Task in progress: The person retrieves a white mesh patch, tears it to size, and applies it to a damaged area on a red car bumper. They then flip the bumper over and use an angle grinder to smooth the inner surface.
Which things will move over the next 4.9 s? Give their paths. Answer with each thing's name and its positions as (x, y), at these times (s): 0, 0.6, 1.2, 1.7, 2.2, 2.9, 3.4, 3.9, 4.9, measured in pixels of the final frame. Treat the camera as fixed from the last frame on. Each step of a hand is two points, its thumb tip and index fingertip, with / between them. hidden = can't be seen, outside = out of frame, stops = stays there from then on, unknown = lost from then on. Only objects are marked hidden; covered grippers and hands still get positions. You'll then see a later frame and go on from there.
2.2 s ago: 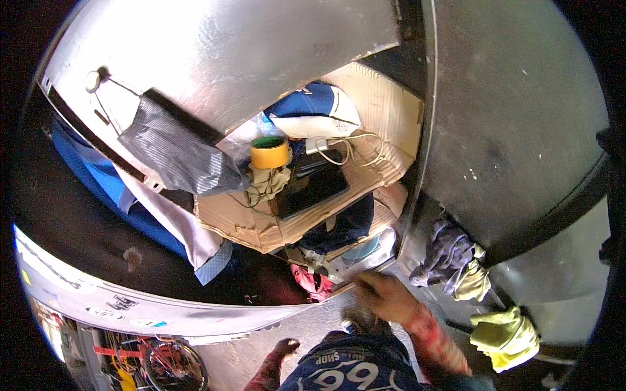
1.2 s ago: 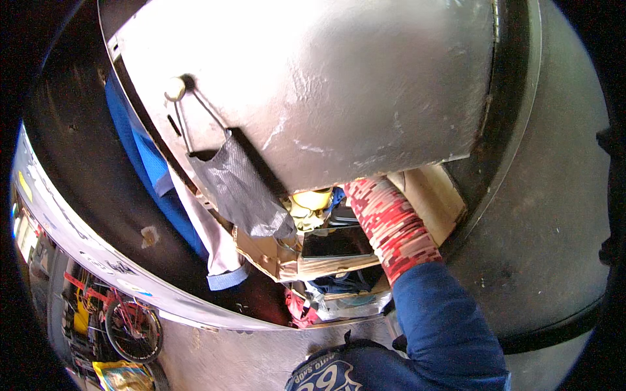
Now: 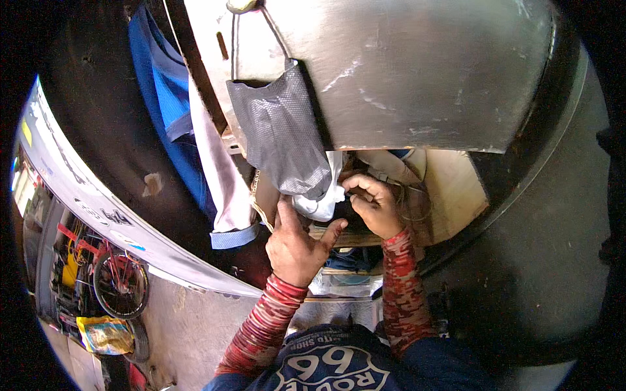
plastic pack of white paper towels: (323, 191) (333, 203) (252, 303) (201, 368) outside outside outside outside outside
left hand: (340, 223)/(292, 196) (288, 237)/(311, 231) (239, 337)/(233, 327) (218, 390)/(215, 385) outside outside outside outside outside/(177, 378)
right hand: (352, 200)/(344, 190) (386, 182)/(366, 168) (299, 276)/(289, 263) (236, 332)/(235, 323) (220, 343)/(195, 347) (209, 360)/(202, 360) (203, 365)/(200, 366) (219, 357)/(223, 363) (231, 345)/(211, 347)

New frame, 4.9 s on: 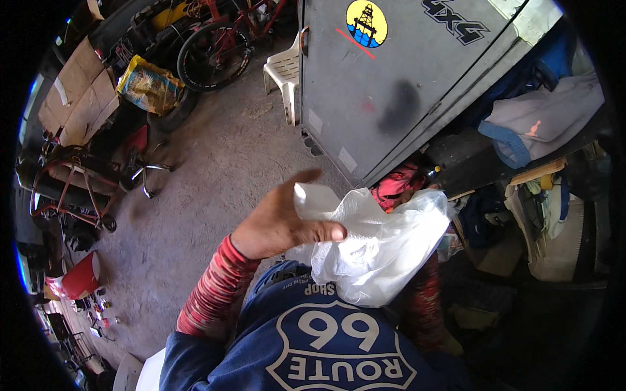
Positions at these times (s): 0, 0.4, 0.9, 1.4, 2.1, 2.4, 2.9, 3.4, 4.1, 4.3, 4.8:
plastic pack of white paper towels: (399, 246) (390, 242) (385, 244) (380, 245) (377, 251) (378, 255) (369, 261) (359, 232) (364, 230) (369, 225) (391, 205)
thin white paper towel sheet: (333, 220) (323, 216) (309, 222) (297, 224) (288, 231) (287, 235) (276, 240) (278, 220) (265, 231) (252, 229) (235, 194)
left hand: (345, 224)/(322, 181) (320, 214)/(326, 201) (316, 242)/(313, 214) (297, 229)/(295, 209) (286, 228)/(285, 213) (282, 230)/(284, 215) (270, 234)/(272, 216) (287, 224)/(287, 197) (244, 207)/(242, 187) (211, 204)/(212, 184) (159, 187)/(167, 169)
right hand: (445, 206)/(422, 190) (430, 204)/(403, 189) (419, 203)/(392, 188) (410, 206)/(383, 192) (399, 213)/(374, 200) (396, 218)/(371, 204) (390, 223)/(367, 208) (398, 232)/(368, 210) (379, 231)/(364, 209) (380, 224)/(369, 207) (407, 215)/(401, 200)

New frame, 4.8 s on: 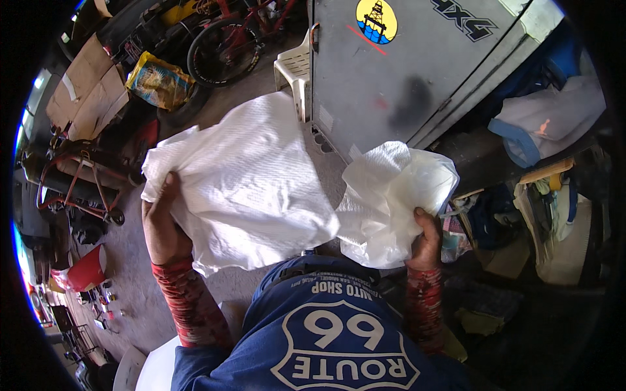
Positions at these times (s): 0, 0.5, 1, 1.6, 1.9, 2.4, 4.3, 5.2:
plastic pack of white paper towels: (401, 200) (392, 214) (377, 197) (524, 231) (550, 185) hidden hidden hidden
thin white paper towel sheet: (245, 186) (291, 247) (339, 252) (301, 219) (286, 209) (281, 205) (241, 291) (205, 309)
gray metal cabinet door: (514, 337) (514, 337) (514, 337) (514, 337) (514, 337) (514, 337) (454, 180) hidden
left hand: (168, 176)/(177, 159) (318, 216)/(303, 187) (348, 213)/(347, 168) (323, 167)/(319, 164) (305, 181)/(303, 183) (287, 180)/(288, 187) (218, 292)/(220, 296) (186, 317)/(193, 320)
right hand: (417, 211)/(411, 196) (421, 210)/(405, 195) (363, 227)/(372, 197) (524, 230)/(525, 227) (575, 179)/(578, 178) (579, 215)/(580, 214) (431, 169)/(440, 167) (289, 204)/(297, 200)

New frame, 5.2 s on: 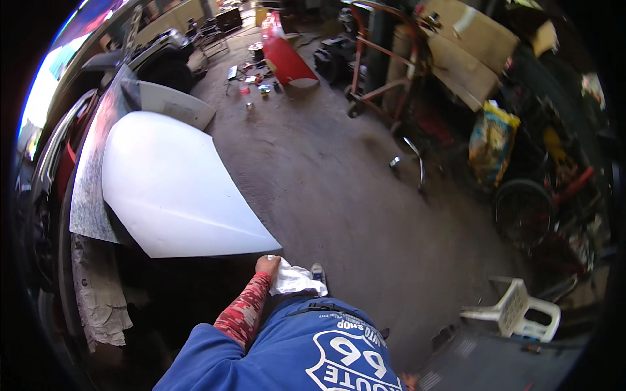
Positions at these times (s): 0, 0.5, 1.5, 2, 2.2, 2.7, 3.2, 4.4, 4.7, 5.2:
thin white paper towel sheet: (293, 280) (247, 218) (205, 65) (199, 50) (199, 45) (209, 36) (219, 30) (246, 26) (239, 41) (240, 42)
white paper towel sheet: hidden hidden hidden hidden hidden (225, 41) (232, 37) (226, 57) (242, 57) (259, 66)
left hand: (280, 255)/(275, 258) (222, 215)/(225, 216) (200, 61)/(203, 64) (189, 53)/(191, 54) (190, 47)/(191, 49) (202, 36)/(203, 37) (215, 28)/(216, 28) (250, 25)/(251, 26) (247, 44)/(249, 47) (258, 60)/(261, 61)
right hand: (404, 358)/(405, 359) (401, 210)/(401, 218) (207, 63)/(208, 63) (205, 46)/(205, 48) (206, 41)/(206, 42) (224, 32)/(226, 34) (237, 26)/(238, 27) (231, 50)/(233, 53) (247, 52)/(248, 55) (262, 57)/(263, 60)

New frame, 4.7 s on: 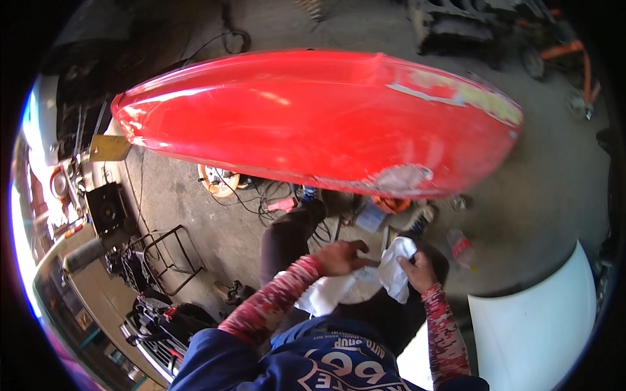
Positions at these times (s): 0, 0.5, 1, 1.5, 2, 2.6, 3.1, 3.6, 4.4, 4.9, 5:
thin white paper towel sheet: (328, 291) (310, 277) (295, 264) (287, 196) (280, 186) (255, 232) (335, 287) (367, 245) (373, 226) (375, 224) (379, 226)
white paper towel sheet: (395, 268) (384, 201) (303, 221) (262, 187) (267, 174) (259, 185) (251, 196) stops
left hand: (362, 263)/(361, 248) (381, 203)/(374, 191) (281, 236)/(284, 227) (253, 188)/(250, 191) (254, 174)/(255, 180) (226, 233)/(237, 221) (312, 279)/(334, 270) (349, 243)/(349, 233) (365, 227)/(366, 206) (363, 218)/(360, 209) (367, 222)/(365, 209)
right hand: (400, 259)/(404, 250) (376, 189)/(373, 184) (394, 203)/(396, 191) (406, 219)/(409, 207) (406, 226)/(412, 212) (333, 238)/(335, 220) (340, 285)/(338, 261) (383, 244)/(390, 235) (381, 223)/(381, 216) (389, 222)/(390, 215) (391, 219)/(392, 212)

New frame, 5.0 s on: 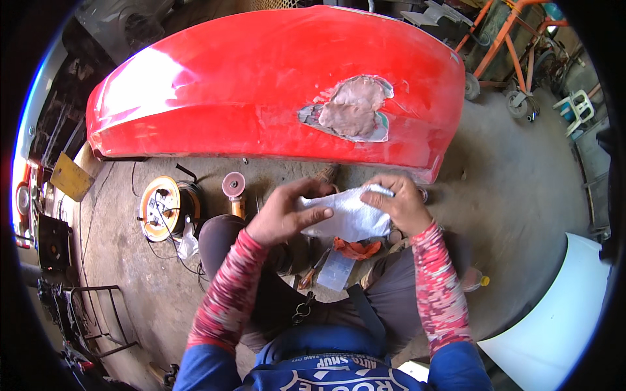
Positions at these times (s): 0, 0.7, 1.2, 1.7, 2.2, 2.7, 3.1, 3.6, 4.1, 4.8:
thin white paper towel sheet: (347, 215) (326, 201) (334, 196) (321, 201) (322, 195) (321, 187) (326, 188) (317, 230) (266, 206) (269, 235)
torn piece of white paper towel: hidden hidden hidden hidden hidden hidden hidden hidden (342, 236) (360, 251)
left hand: (328, 205)/(323, 196) (325, 196)/(325, 197) (329, 188)/(328, 189) (327, 177)/(326, 185) (331, 189)/(329, 187) (318, 171)/(320, 170) (301, 199)/(299, 183) (277, 198)/(284, 202) (243, 192)/(256, 193) (258, 224)/(242, 187)
right hand: (361, 195)/(361, 192) (334, 197)/(337, 184) (337, 191)/(339, 182) (335, 187)/(338, 178) (339, 190)/(340, 183) (340, 190)/(336, 170) (351, 184)/(345, 174) (352, 213)/(347, 211) (363, 214)/(355, 206) (365, 226)/(350, 218)

